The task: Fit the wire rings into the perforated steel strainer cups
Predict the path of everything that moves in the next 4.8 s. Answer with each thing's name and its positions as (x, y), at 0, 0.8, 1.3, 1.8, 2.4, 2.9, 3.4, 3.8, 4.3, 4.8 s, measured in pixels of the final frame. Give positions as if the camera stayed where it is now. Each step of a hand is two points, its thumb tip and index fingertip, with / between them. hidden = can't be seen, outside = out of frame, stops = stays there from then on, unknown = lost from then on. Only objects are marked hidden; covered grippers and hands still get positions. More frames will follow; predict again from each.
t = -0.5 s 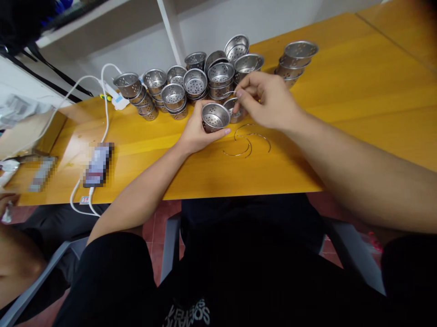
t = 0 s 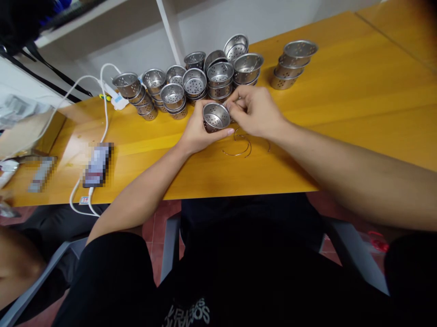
perforated steel strainer cup: (216, 118) (217, 119) (213, 119) (215, 120) (214, 119) (210, 116) (209, 115) (206, 114) (205, 110) (207, 107)
thin wire ring: (224, 109) (221, 112) (220, 119) (218, 120) (217, 118) (212, 117) (211, 115) hidden hidden hidden
left hand: (230, 135)/(215, 105) (230, 132)/(216, 106) (224, 132)/(219, 108) (227, 134)/(218, 109) (226, 133)/(218, 109) (218, 131)/(212, 103) (219, 127)/(210, 102) (215, 124)/(201, 103) (208, 119)/(201, 106) (206, 121)/(206, 120)
right hand: (213, 108)/(230, 112) (209, 111)/(224, 112) (224, 130)/(226, 118) (215, 130)/(227, 119) (216, 127)/(222, 115) (219, 126)/(217, 122) (217, 129)/(209, 117) (228, 104)/(223, 99) (227, 105)/(225, 107) (235, 116)/(232, 112)

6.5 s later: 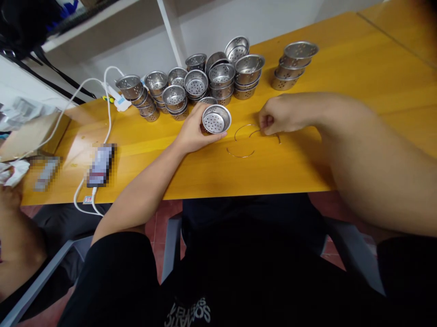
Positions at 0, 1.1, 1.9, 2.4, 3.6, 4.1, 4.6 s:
thin wire ring: (258, 126) (234, 98) (225, 108) (220, 113) (222, 110) (218, 114) (217, 114)
left hand: (227, 138)/(217, 110) (216, 132)/(208, 98) (226, 138)/(216, 96) (225, 134)/(217, 102) (221, 133)/(214, 100) (220, 134)/(212, 98) (224, 129)/(214, 99)
right hand: (268, 131)/(269, 134) (228, 106)/(239, 103) (212, 113)/(218, 107) (212, 111)/(216, 112) (217, 116)/(223, 110) (223, 110)/(216, 108) (224, 123)/(218, 120)

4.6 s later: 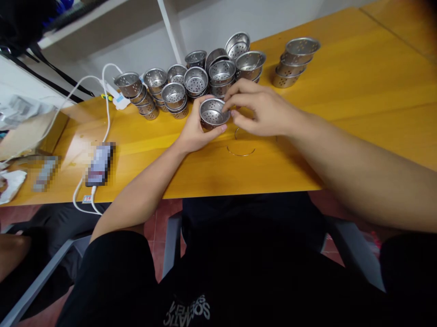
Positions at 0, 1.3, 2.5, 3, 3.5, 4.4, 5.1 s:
perforated steel strainer cup: hidden (207, 106) (213, 115) (221, 116) (268, 96) (272, 86) (272, 86)
perforated steel strainer cup: (214, 114) (236, 102) (217, 108) (222, 106) (274, 79) (275, 69) (275, 69)
perforated steel strainer cup: (302, 49) (302, 49) (302, 49) (302, 49) (302, 49) (301, 39) (340, 14)
perforated steel strainer cup: (292, 65) (292, 65) (292, 65) (292, 65) (292, 65) (293, 52) (323, 34)
perforated steel strainer cup: (285, 78) (285, 78) (285, 78) (285, 78) hidden hidden (310, 53)
left hand: (224, 127)/(214, 97) (214, 120)/(207, 106) (221, 126)/(211, 101) (219, 127)/(211, 101) (214, 130)/(211, 108) stops
right hand: (224, 121)/(218, 118) (234, 113)/(243, 106) (217, 123)/(220, 114) (220, 127)/(223, 117) (267, 103)/(281, 98) (285, 66)/(298, 45) (327, 49)/(339, 22)

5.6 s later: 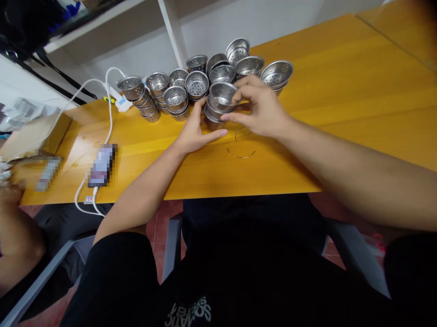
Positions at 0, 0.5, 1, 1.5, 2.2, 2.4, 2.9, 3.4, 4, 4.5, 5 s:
perforated steel strainer cup: (223, 96) (219, 105) (217, 109) (220, 101) (239, 112) stops
perforated steel strainer cup: (217, 112) (212, 119) (211, 122) (212, 124) (206, 113) (207, 113) (266, 88) (272, 102) (280, 98) stops
perforated steel strainer cup: (214, 123) (210, 128) (208, 129) (208, 131) (201, 123) (201, 124) (205, 120) (206, 114) (209, 114) (207, 115) (207, 117)
left hand: (225, 133)/(214, 98) (225, 134)/(219, 104) (225, 133)/(219, 103) (221, 137)/(220, 118) (214, 130)/(205, 103) (213, 132)/(205, 104) (214, 139)/(204, 100) (211, 133)/(203, 100) (213, 133)/(206, 104) stops
right hand: (216, 118)/(228, 109) (214, 126)/(224, 122) (212, 130)/(227, 124) (216, 118)/(227, 115) (233, 124)/(240, 115) (231, 119)/(230, 106) (255, 101)/(261, 103) (265, 114)/(276, 113) (267, 134)/(271, 136) (261, 138)/(268, 137) (262, 135)/(263, 135)

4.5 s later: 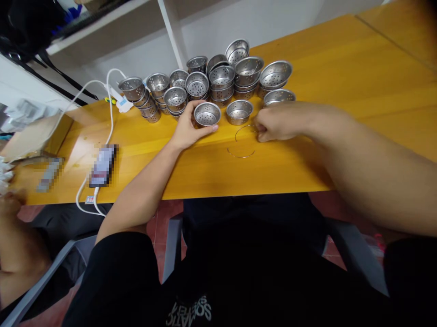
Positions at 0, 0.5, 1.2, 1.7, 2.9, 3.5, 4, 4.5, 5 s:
perforated steel strainer cup: (207, 115) (207, 117) (203, 116) (208, 115) (219, 121) (216, 121) (216, 121) (216, 122) (214, 118)
thin wire ring: (264, 133) (262, 133) (251, 123) (235, 112) (224, 114) (220, 122) (220, 122) (220, 122) (216, 117)
left hand: (213, 132)/(206, 103) (215, 135)/(208, 106) (214, 135)/(204, 104) (213, 135)/(208, 104) (234, 134)/(219, 111) (229, 138)/(221, 112) (228, 139)/(221, 112) (226, 139)/(221, 112) (222, 137)/(216, 108)
right hand: (261, 138)/(269, 136) (262, 135)/(264, 135) (256, 133)/(258, 132) (225, 119)/(233, 116) (212, 113)/(220, 113) (218, 130)/(227, 121) (218, 134)/(228, 123) (217, 133)/(228, 123) (217, 120)/(223, 113)

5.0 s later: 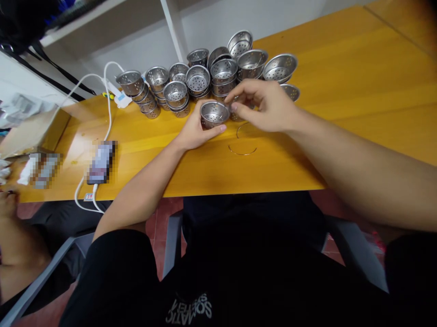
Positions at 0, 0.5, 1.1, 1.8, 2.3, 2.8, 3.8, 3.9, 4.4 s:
perforated steel strainer cup: (290, 93) (290, 93) (290, 93) (290, 93) (290, 93) (257, 100) (211, 110) stops
perforated steel strainer cup: (214, 114) (213, 114) (244, 62) (282, 57) stops
thin wire ring: (240, 127) (240, 127) (240, 127) (240, 127) (240, 127) (240, 127) (238, 129) (244, 131) (249, 135)
left hand: (222, 133)/(216, 104) (220, 135)/(215, 102) (217, 131)/(213, 96) (215, 129)/(212, 102) (216, 129)/(213, 103) (217, 129)/(215, 109) (214, 129)/(210, 96) stops
right hand: (218, 116)/(224, 109) (221, 130)/(216, 123) (247, 83)/(246, 80) (283, 76)/(282, 68) (296, 56)/(288, 41) unknown

